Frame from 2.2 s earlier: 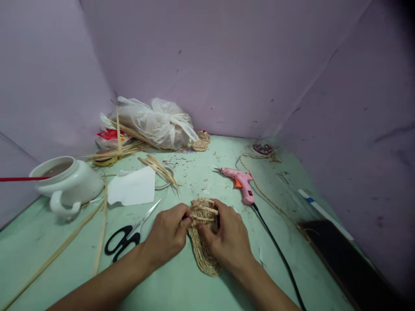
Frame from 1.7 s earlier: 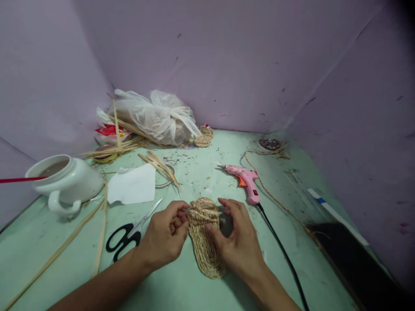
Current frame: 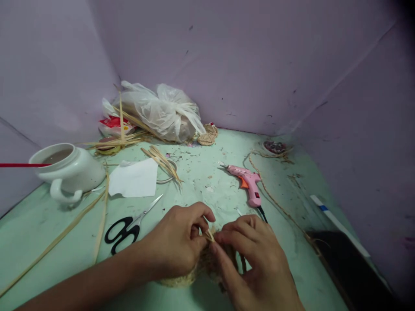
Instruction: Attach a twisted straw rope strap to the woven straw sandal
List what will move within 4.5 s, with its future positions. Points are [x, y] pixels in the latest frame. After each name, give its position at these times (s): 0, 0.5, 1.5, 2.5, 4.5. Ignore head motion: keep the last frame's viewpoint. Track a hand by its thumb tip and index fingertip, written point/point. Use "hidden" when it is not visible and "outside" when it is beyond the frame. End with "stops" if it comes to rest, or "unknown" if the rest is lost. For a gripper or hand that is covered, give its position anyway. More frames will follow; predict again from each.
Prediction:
woven straw sandal: [201, 263] [196, 257] [203, 260] [198, 262] [197, 255]
left hand: [204, 238]/[213, 226] [203, 237]/[204, 239] stops
right hand: [217, 245]/[215, 245] [226, 231]/[223, 237] [229, 228]/[225, 224] [214, 234]/[213, 237] [216, 233]/[217, 229]

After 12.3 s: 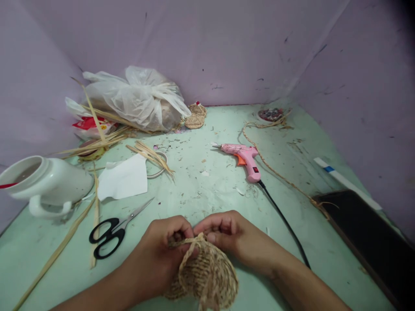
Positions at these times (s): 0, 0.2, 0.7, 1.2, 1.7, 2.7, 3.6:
woven straw sandal: [204, 273] [199, 286] [184, 300] [180, 305] [187, 251] [185, 273] [188, 248]
left hand: [199, 245]/[190, 251] [195, 257]/[184, 259] [194, 281]/[180, 277] [186, 289]/[174, 283] [189, 232]/[181, 232] [187, 246]/[192, 241] [110, 226]/[123, 223]
right hand: [199, 240]/[195, 239] [201, 263]/[195, 260] [202, 274]/[198, 288] [197, 282]/[192, 289] [242, 217]/[241, 230] [197, 241]/[192, 238] [202, 224]/[205, 224]

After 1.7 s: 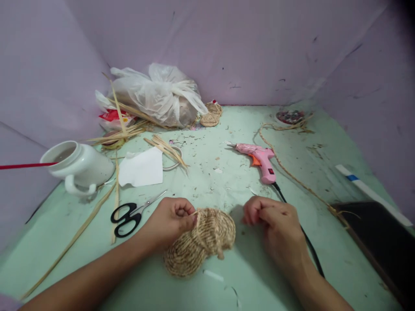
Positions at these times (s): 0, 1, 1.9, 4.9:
woven straw sandal: [200, 239] [200, 257] [202, 236] [208, 234]
black-handled scissors: [136, 213] [136, 213] [138, 210] [170, 238]
left hand: [203, 223]/[194, 222] [202, 233]/[205, 230] [131, 208]/[141, 207] [167, 243]/[180, 234]
right hand: [256, 214]/[255, 225] [214, 229]/[207, 227] [217, 215]/[218, 217] [219, 215]/[213, 207]

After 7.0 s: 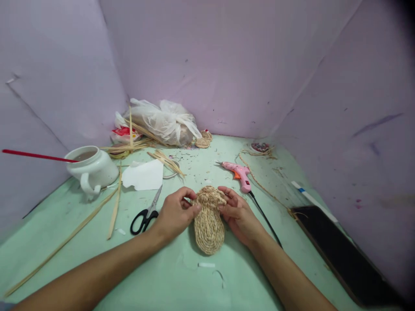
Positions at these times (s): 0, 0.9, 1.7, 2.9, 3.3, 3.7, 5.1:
woven straw sandal: [209, 220] [204, 221] [216, 228] [212, 229] [211, 227] [211, 233] [211, 238]
left hand: [200, 206]/[195, 200] [198, 215]/[197, 198] [201, 225]/[206, 210] [197, 218]/[197, 219] [192, 217]/[197, 200] [196, 214]/[203, 199] [204, 218]/[214, 217]
right hand: [218, 206]/[219, 190] [210, 215]/[212, 221] [216, 207]/[219, 191] [215, 205]/[213, 197] [217, 214]/[215, 192] [218, 221]/[217, 193] [212, 231]/[206, 217]

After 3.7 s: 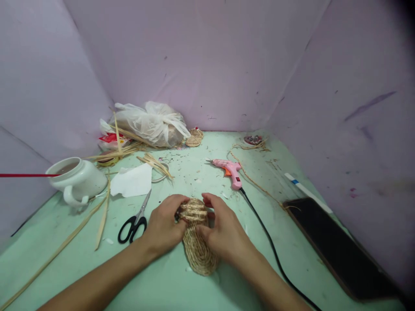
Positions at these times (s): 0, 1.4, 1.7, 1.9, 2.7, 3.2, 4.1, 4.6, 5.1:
woven straw sandal: [197, 237] [196, 243] [198, 237] [205, 223] [199, 231] [201, 244] [203, 239] [203, 239] [191, 233]
left hand: [183, 218]/[189, 202] [188, 222]/[198, 221] [187, 222]/[195, 221] [182, 218]/[184, 199] [185, 215]/[190, 194] [188, 224]/[195, 208] [185, 224]/[195, 208] [187, 219]/[190, 218] [180, 211]/[179, 209]
right hand: [204, 224]/[204, 195] [198, 235]/[192, 220] [203, 230]/[195, 215] [213, 218]/[210, 208] [209, 212]/[204, 193] [202, 217]/[191, 207] [211, 215]/[202, 208] [207, 218]/[202, 206] [205, 226]/[203, 203]

